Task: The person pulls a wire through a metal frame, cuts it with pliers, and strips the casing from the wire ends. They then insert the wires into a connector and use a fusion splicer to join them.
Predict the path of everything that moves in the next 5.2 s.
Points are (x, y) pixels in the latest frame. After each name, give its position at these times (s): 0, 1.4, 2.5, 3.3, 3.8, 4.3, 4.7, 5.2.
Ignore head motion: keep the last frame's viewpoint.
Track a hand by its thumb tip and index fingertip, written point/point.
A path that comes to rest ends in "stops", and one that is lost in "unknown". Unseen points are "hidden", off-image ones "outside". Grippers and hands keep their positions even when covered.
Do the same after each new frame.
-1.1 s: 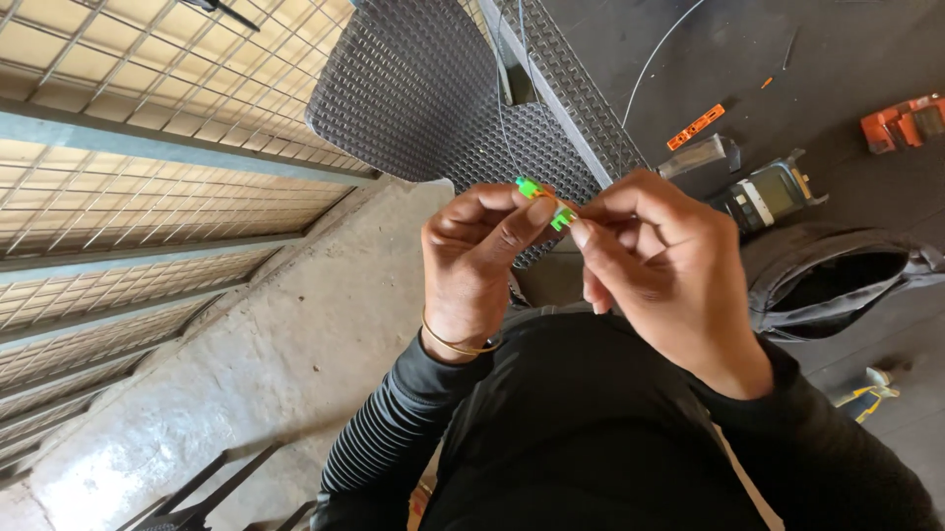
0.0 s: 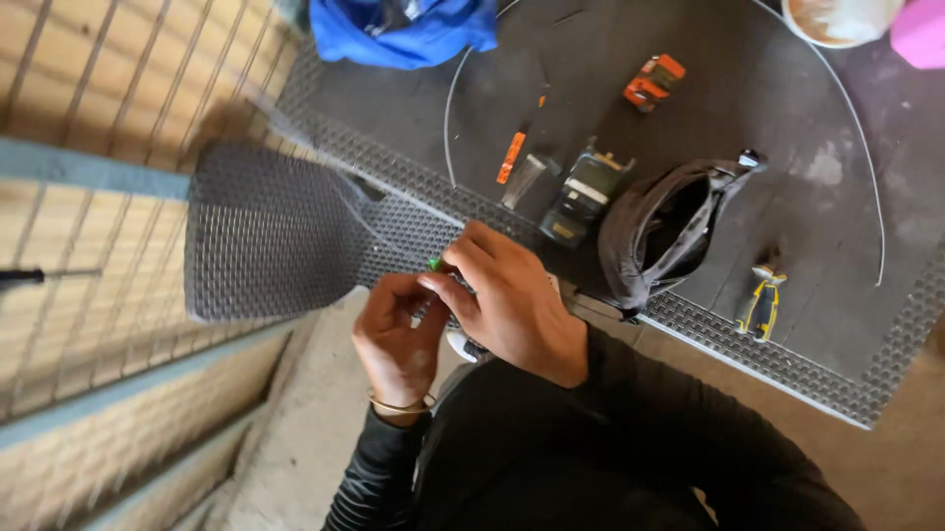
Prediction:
thin cable with green connector: (436, 265) hidden (637, 56) (691, 11) outside hidden hidden hidden
orange fiber cleaver: (653, 83) (653, 83) (653, 83) (653, 83) (653, 83) (653, 83) (653, 83) (634, 119)
left hand: (454, 297)/(440, 282) (548, 257)/(541, 231) (541, 279)/(534, 256) unknown
right hand: (430, 285)/(453, 269) outside outside outside (728, 176)/(704, 171) (713, 236)/(712, 226) (577, 174)/(580, 175) (609, 137)/(645, 117)

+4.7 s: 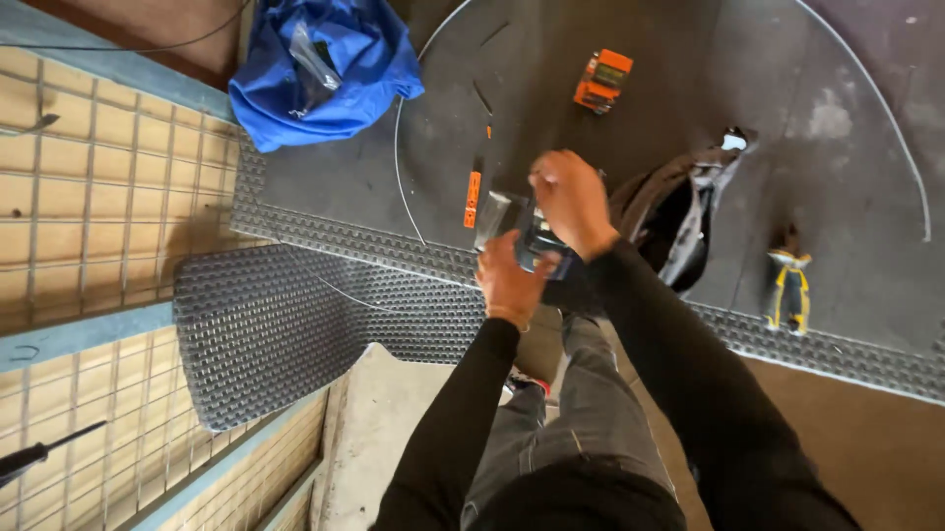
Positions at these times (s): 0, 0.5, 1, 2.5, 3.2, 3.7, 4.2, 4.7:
orange fiber cleaver: (602, 81) (586, 96) (570, 93) (640, 216) hidden hidden hidden hidden
slim orange fiber holder: (472, 199) (464, 201) (531, 247) hidden hidden hidden hidden hidden
yellow-handled pliers: (790, 282) (790, 282) (790, 282) (790, 282) (783, 285) (660, 254) hidden hidden
grey zippered pouch: (676, 218) (676, 218) (676, 218) (666, 243) (675, 250) (661, 244) (654, 260) (626, 240)
handheld optical power meter: (546, 239) (546, 239) (546, 239) (546, 239) (546, 239) (546, 239) (546, 239) (524, 230)
left hand: (548, 260)/(507, 231) (470, 216)/(453, 211) (527, 233)/(533, 234) (613, 230)/(606, 231) (648, 274)/(613, 259) (628, 276)/(615, 273) (634, 324)/(628, 318) (547, 275)/(483, 233)
right hand: (536, 179)/(539, 178) (568, 117)/(604, 82) (586, 105)/(617, 90) (626, 242)/(649, 208) (750, 283)/(772, 280) (674, 254)/(670, 253) (708, 285)/(706, 270) (523, 214)/(530, 178)

